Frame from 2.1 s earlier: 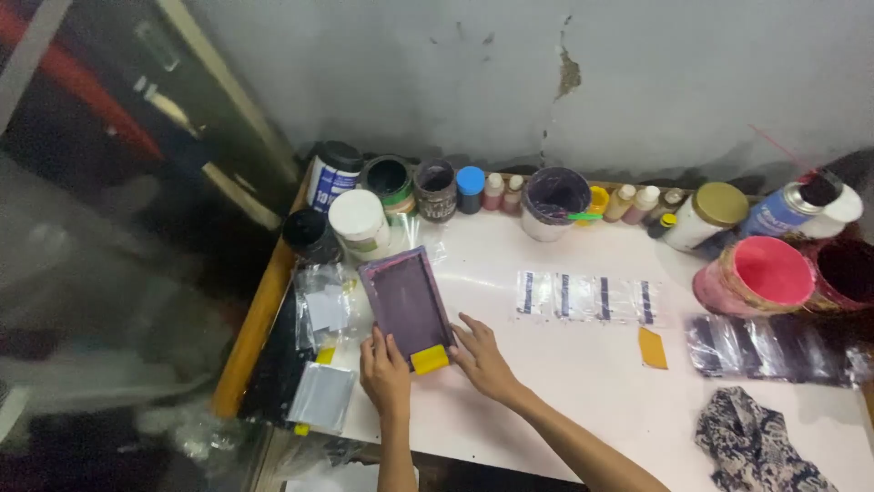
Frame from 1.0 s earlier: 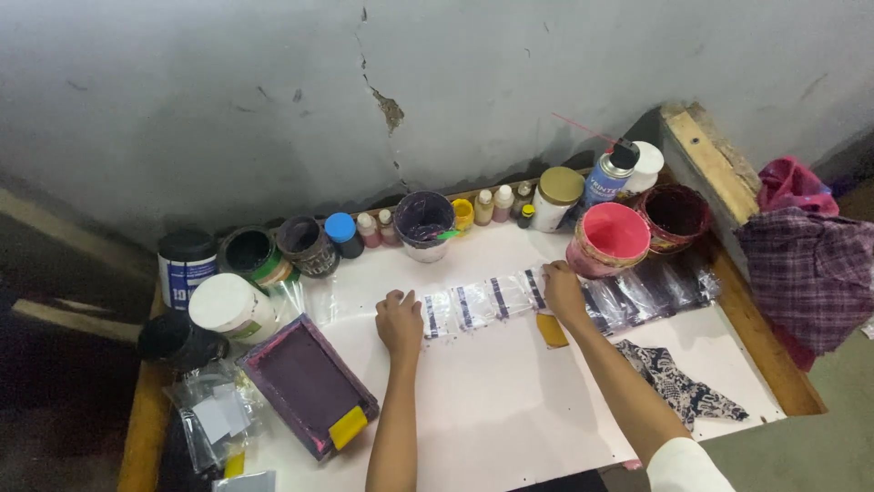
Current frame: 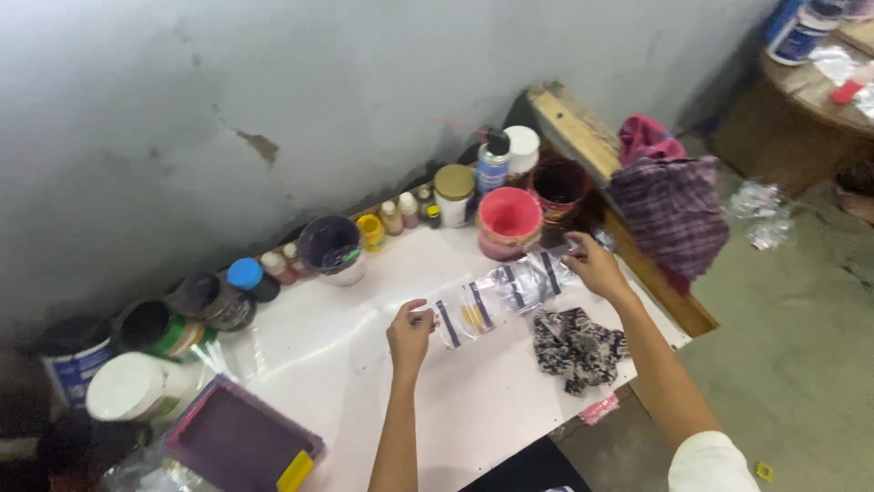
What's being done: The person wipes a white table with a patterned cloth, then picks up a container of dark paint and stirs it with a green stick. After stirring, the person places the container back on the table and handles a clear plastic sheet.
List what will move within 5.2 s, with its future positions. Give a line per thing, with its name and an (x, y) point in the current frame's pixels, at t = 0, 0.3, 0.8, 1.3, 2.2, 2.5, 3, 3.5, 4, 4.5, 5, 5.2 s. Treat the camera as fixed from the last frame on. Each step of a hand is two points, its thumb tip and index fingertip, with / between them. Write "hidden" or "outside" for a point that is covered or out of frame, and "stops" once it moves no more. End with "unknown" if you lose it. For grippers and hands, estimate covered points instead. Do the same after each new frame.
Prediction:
clear plastic strip with dark stripes: (500, 294) (536, 275) (540, 267) (543, 267) stops
black and white patterned cloth: (576, 348) (576, 348) (576, 348) (576, 348) (576, 348) (576, 348) (576, 348) (589, 352) (548, 362) (485, 376) (445, 383) (444, 382)
left hand: (430, 315)/(426, 304) (470, 300)/(463, 290) (482, 284)/(473, 276) (494, 278)/(484, 268) (531, 288)/(523, 286) (536, 286)/(522, 287) (540, 288)/(524, 289) (577, 336)/(563, 324) (517, 366)/(516, 357) (408, 401)/(408, 391) (403, 412)/(400, 426) (377, 414)/(379, 411)
right hand: (563, 261)/(565, 235) (588, 235)/(589, 221) (593, 213)/(593, 205) (598, 212)/(595, 200) (584, 229)/(576, 218) (599, 228)/(594, 212) (597, 237)/(593, 213) (555, 270)/(547, 255) (566, 311)/(546, 304) (449, 385)/(454, 388) (461, 327)/(466, 327) (487, 311)/(487, 316)

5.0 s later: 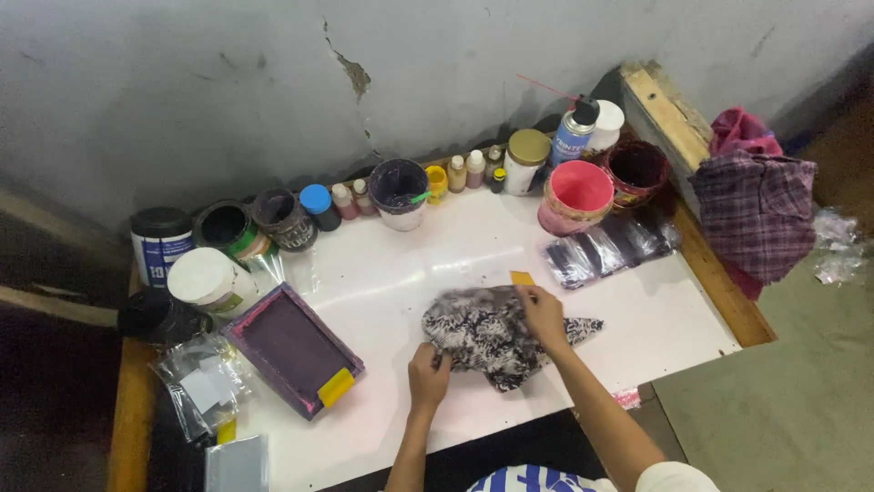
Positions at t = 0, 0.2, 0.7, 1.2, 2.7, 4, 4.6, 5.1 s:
black and white patterned cloth: (492, 332) (493, 331) (482, 332) (458, 328) (487, 295) (479, 349) (442, 337) (444, 336)
left hand: (445, 352)/(439, 363) (424, 345)/(425, 344) (422, 342)/(419, 340) (422, 342)/(420, 363) (445, 338)/(445, 333) (444, 334)/(438, 323) (412, 338)/(412, 328) (413, 336)/(417, 327)
right hand: (517, 284)/(518, 287) (544, 276)/(541, 281) (492, 300)/(498, 281) (430, 312)/(436, 285) (476, 267)/(500, 245) (466, 320)/(461, 296) (411, 337)/(394, 310) (432, 320)/(404, 298)

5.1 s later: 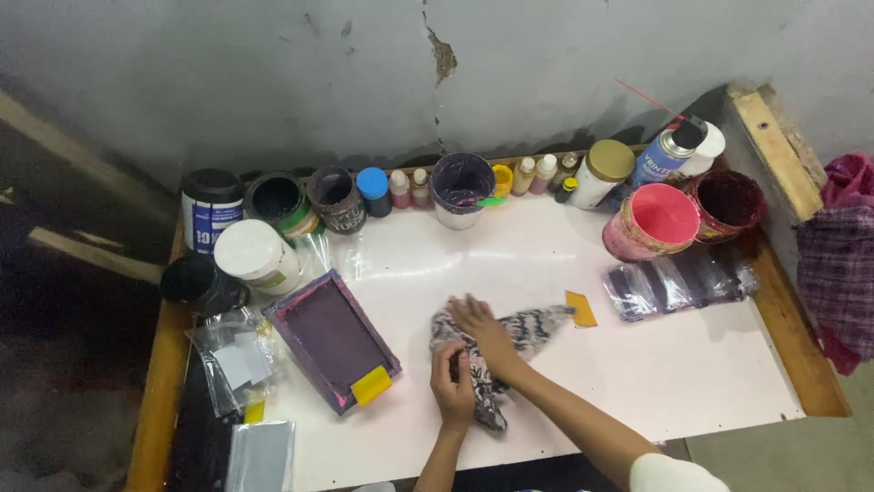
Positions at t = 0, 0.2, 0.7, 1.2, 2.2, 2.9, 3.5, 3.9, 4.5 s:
black and white patterned cloth: (485, 353) (481, 349) (492, 365) (469, 326) (488, 315) (505, 293) (487, 289) (498, 314) (555, 413)
right hand: (472, 332)/(447, 306) (464, 344)/(437, 311) (463, 362)/(442, 331) (437, 334)/(432, 291) (463, 304)/(466, 270) (525, 273)/(504, 239) (464, 267)/(452, 246) (486, 297)/(468, 272) (572, 389)/(544, 354)

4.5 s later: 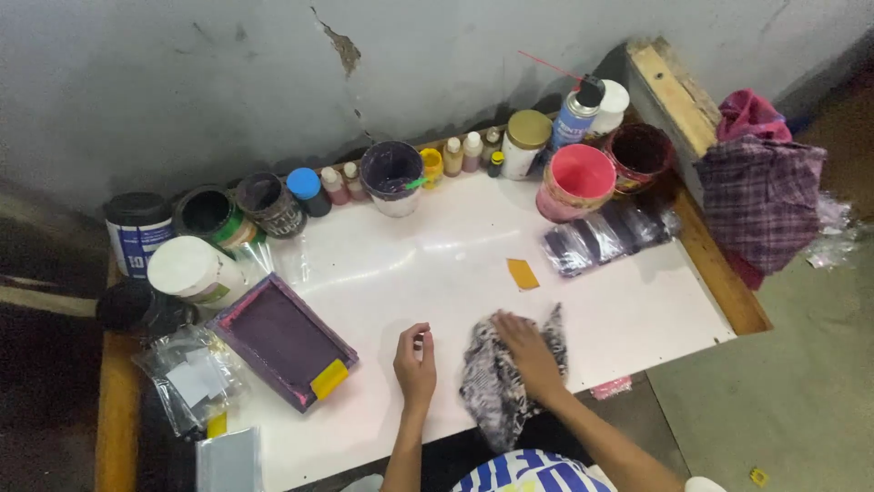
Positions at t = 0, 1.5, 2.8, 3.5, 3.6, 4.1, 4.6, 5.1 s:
black and white patterned cloth: (509, 372) (456, 354) (441, 272) (472, 378) (475, 390) (469, 388) (462, 388) (458, 391)
left hand: (425, 335)/(427, 327) (421, 337)/(411, 321) (441, 331)/(422, 307) (464, 352)/(470, 346) (455, 353)/(438, 326) (424, 349)/(428, 342) (429, 354)/(425, 346) (427, 368)/(416, 356)
right hand: (523, 347)/(492, 319) (440, 311)/(458, 280) (419, 249)/(435, 219) (463, 354)/(454, 340) (464, 365)/(454, 348) (452, 385)/(434, 368) (439, 379)/(440, 374) (472, 381)/(465, 377)

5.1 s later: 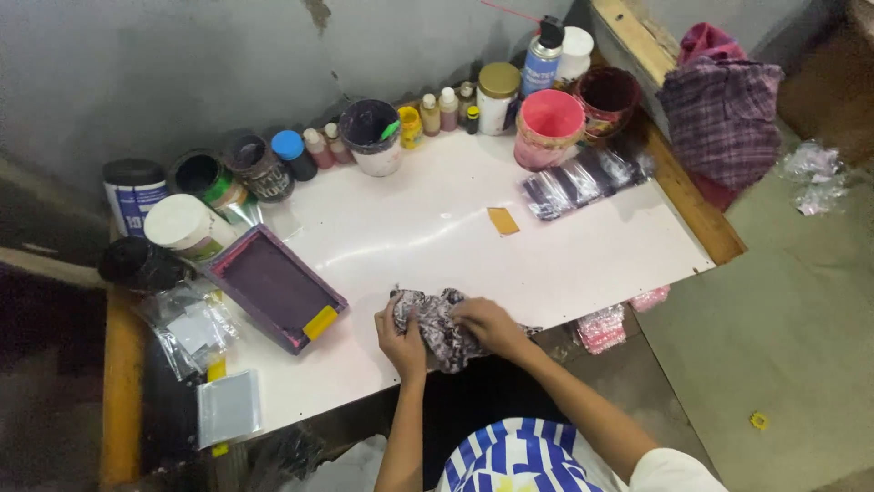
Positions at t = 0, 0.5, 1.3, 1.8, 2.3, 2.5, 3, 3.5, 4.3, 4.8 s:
black and white patterned cloth: (444, 327) (464, 304) (346, 219) (392, 213) (416, 195) (403, 239) (454, 282) (483, 305) (450, 322) (484, 284)
left hand: (413, 306)/(402, 295) (411, 298)/(399, 287) (384, 297)/(386, 290) (388, 302)/(392, 294) (389, 299)/(394, 292) (389, 299)/(392, 292) (395, 299)/(398, 292) (393, 301)/(400, 295) (400, 300)/(404, 294) (422, 272)/(398, 260)
right hand: (457, 318)/(450, 315) (483, 234)/(489, 237) (319, 215)/(319, 191) (371, 213)/(365, 196) (394, 190)/(409, 167) (380, 249)/(383, 218) (424, 287)/(437, 252) (461, 315)/(444, 287) (425, 335)/(414, 308) (459, 277)/(472, 239)

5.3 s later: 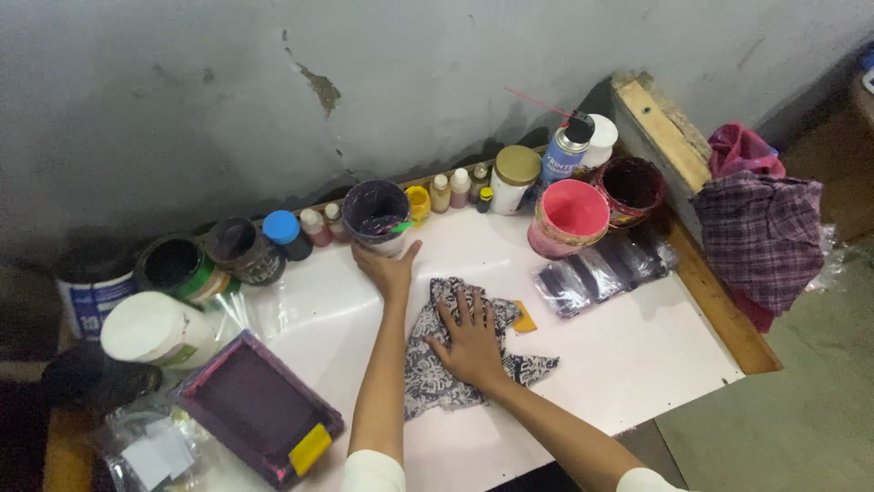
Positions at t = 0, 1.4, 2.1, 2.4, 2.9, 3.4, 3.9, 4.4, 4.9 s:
black and white patterned cloth: (462, 350) (549, 424) stops
container of dark paint: (378, 219) (460, 391) (471, 405) (476, 415) (474, 419) (471, 417) (469, 417) (472, 428) (461, 417)
green stirring stick: (400, 227) (498, 465) (509, 461) (504, 487) (505, 461) (505, 467) (506, 469) outside (517, 471)
left hand: (419, 241)/(353, 239) (472, 405)/(409, 369) (480, 412)/(422, 382) (480, 417)/(432, 390) (475, 421)/(427, 397) (467, 413)/(421, 395) (471, 416)/(422, 396) (467, 431)/(426, 402) (472, 436)/(408, 390)
right hand: (424, 337)/(437, 302) outside/(504, 460) (513, 475)/(499, 464) outside/(498, 490) (543, 471)/(504, 478) (534, 480)/(504, 486) (516, 491)/(505, 481) outside (532, 465)/(515, 457)

